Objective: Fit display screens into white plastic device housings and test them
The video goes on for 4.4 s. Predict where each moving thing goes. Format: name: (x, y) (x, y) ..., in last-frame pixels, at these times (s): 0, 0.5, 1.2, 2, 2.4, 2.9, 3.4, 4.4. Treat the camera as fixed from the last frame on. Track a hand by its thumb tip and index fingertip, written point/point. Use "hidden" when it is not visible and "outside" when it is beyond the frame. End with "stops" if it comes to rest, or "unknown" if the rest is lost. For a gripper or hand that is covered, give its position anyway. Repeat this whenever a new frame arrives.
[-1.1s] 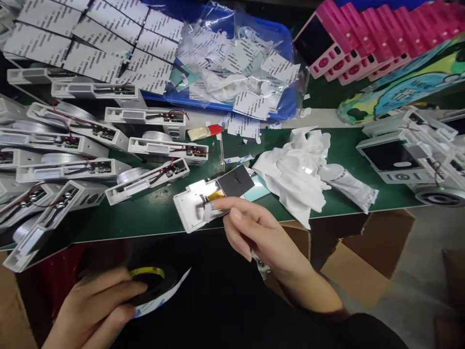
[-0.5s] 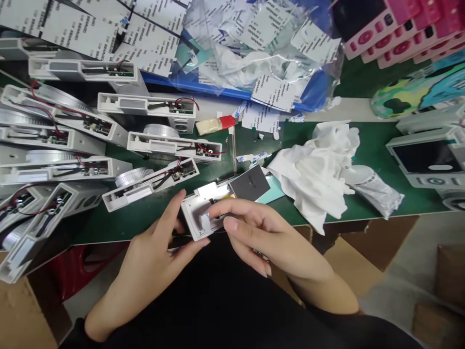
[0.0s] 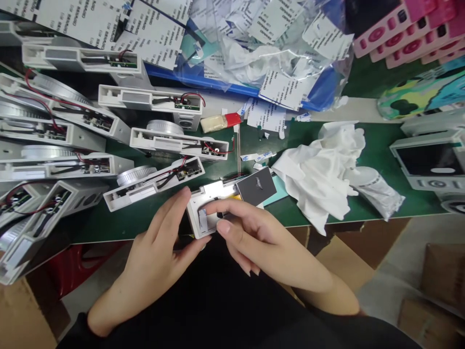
roll of double-sided foam tape: hidden hidden hidden hidden hidden hidden (181, 267) (181, 308)
small piece of adhesive tape: (203, 219) (201, 220) (243, 211) (218, 212) (215, 210) hidden hidden hidden
left hand: (206, 230)/(190, 187) (208, 232)/(193, 211) (210, 243)/(190, 200) (204, 229)/(209, 217) (203, 229)/(212, 217) (200, 222)/(204, 197) (188, 250)/(166, 201) (177, 346)/(187, 315)
right hand: (213, 222)/(198, 219) (211, 220)/(196, 213) (261, 219)/(240, 210) (232, 212)/(215, 211) (234, 213)/(212, 203) (234, 228)/(219, 196) (245, 252)/(225, 247) (241, 289)/(217, 269)

